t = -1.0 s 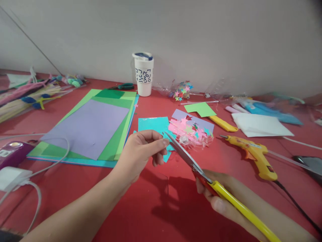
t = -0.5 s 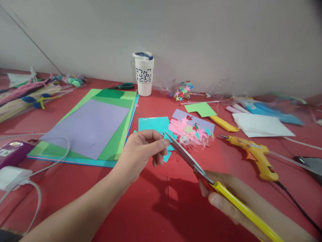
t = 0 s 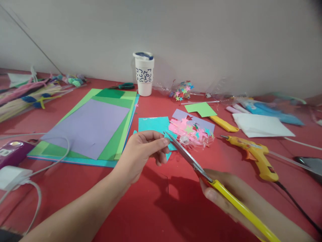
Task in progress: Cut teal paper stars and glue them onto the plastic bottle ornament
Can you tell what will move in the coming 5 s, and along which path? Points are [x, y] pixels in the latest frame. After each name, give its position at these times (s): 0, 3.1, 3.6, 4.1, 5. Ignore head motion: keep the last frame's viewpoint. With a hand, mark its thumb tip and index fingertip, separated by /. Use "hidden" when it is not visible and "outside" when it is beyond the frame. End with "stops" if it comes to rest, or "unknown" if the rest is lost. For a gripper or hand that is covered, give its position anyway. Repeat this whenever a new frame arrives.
yellow-handled scissors: hidden [208, 180] [207, 180] [218, 165] [218, 166]
small teal paper star cutout: [169, 139] [170, 140] [169, 140] [192, 177] [197, 178]
left hand: [171, 139]/[165, 147] [172, 144]/[166, 151] [173, 144]/[165, 150] [190, 180]/[184, 183] [197, 185]/[189, 184]

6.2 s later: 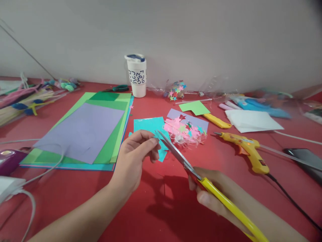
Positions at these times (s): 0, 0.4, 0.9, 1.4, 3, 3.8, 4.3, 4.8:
left hand: [157, 139]/[155, 144] [160, 140]/[157, 146] [161, 141]/[157, 147] stops
right hand: [197, 196]/[198, 196] [195, 194]/[199, 200] [194, 191]/[199, 199] [187, 185]/[206, 198] [196, 198]/[201, 195] [199, 195]/[201, 194] [198, 190]/[210, 197] [194, 190]/[208, 198]

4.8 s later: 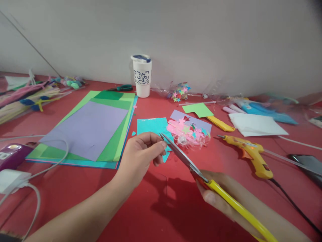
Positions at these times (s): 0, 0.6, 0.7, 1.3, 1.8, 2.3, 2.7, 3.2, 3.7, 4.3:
yellow-handled scissors: [204, 179] [201, 178] [201, 178] [200, 179] [209, 172] [207, 172] [210, 164] [208, 168] [204, 179] [203, 179]
small teal paper star cutout: [166, 141] [166, 141] [166, 141] [166, 141] [175, 152] [192, 186] [191, 177] [186, 165] [165, 139] [166, 140]
left hand: [166, 143]/[163, 149] [168, 144]/[164, 151] [168, 144]/[164, 151] [168, 143]/[162, 151] [176, 153]/[171, 158] [184, 187]/[185, 190] [191, 183]/[186, 180] [188, 166]/[180, 166] [165, 140]/[161, 144] [168, 141]/[162, 147]
right hand: [199, 191]/[212, 200] [198, 194]/[204, 200] [198, 193]/[205, 200] [194, 188]/[204, 202] [196, 172]/[207, 189] [197, 184]/[201, 188] [191, 177]/[194, 182] [196, 177]/[204, 186] [198, 199]/[206, 198] [196, 193]/[208, 198]

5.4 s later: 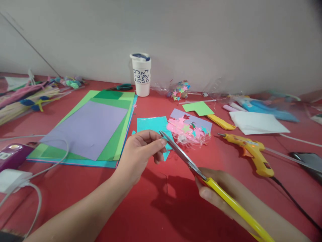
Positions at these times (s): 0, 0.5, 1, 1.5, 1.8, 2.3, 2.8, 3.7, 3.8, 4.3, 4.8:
yellow-handled scissors: [203, 177] [202, 176] [202, 176] [203, 176] [202, 176] [203, 179] [203, 178] [200, 178] [200, 178] [205, 169] [213, 161]
small teal paper star cutout: [166, 139] [164, 138] [165, 140] [166, 140] [168, 142] [168, 143] [166, 143] [167, 142] [167, 142] [178, 153] [196, 181]
left hand: [168, 140]/[163, 145] [165, 138]/[162, 144] [166, 142]/[163, 145] [166, 143]/[163, 147] [167, 145]/[164, 153] [167, 145]/[164, 151] [167, 146]/[164, 151] [168, 144]/[163, 150] [167, 143]/[162, 149] [178, 156]/[173, 160] [195, 185]/[189, 185]
right hand: [195, 188]/[209, 196] [197, 187]/[209, 194] [198, 189]/[204, 192] [199, 195]/[204, 194] [197, 189]/[204, 196] [198, 200]/[203, 198] [196, 192]/[207, 196] [190, 193]/[204, 199] [193, 189]/[205, 199] [189, 173]/[203, 186] [194, 179]/[201, 190]

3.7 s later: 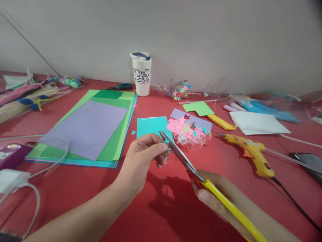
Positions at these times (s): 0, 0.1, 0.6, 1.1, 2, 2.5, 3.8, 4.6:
yellow-handled scissors: [201, 179] [201, 179] [206, 170] [213, 162] [214, 156] [218, 156] [213, 156] [210, 158]
small teal paper star cutout: [167, 143] [167, 143] [178, 153] [194, 182] [181, 165] stops
teal paper sheet: [152, 129] [152, 129] [152, 129] [152, 129] [152, 129] [152, 129] [166, 129] [170, 129]
left hand: [168, 144]/[163, 150] [168, 144]/[162, 150] [179, 156]/[174, 161] [196, 186]/[190, 186] [175, 163]/[179, 170] [141, 136]/[138, 136] [146, 143]/[146, 141] [139, 136]/[144, 137]
right hand: [191, 194]/[205, 200] [194, 190]/[206, 200] [190, 174]/[203, 186] [194, 180]/[202, 191] [201, 165]/[211, 174] [206, 162]/[220, 175] [202, 165]/[214, 173] [200, 167]/[211, 174]

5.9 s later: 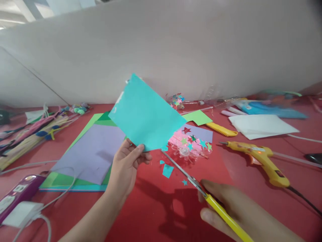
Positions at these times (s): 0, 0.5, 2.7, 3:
yellow-handled scissors: [204, 194] [207, 195] hidden [204, 204]
teal paper sheet: [143, 116] [160, 121] [190, 159] [193, 158]
left hand: [145, 145]/[141, 143] [154, 153]/[151, 147] [158, 178]/[163, 147] [158, 180]/[163, 146]
right hand: [201, 210]/[199, 197] [193, 201]/[213, 210] unknown

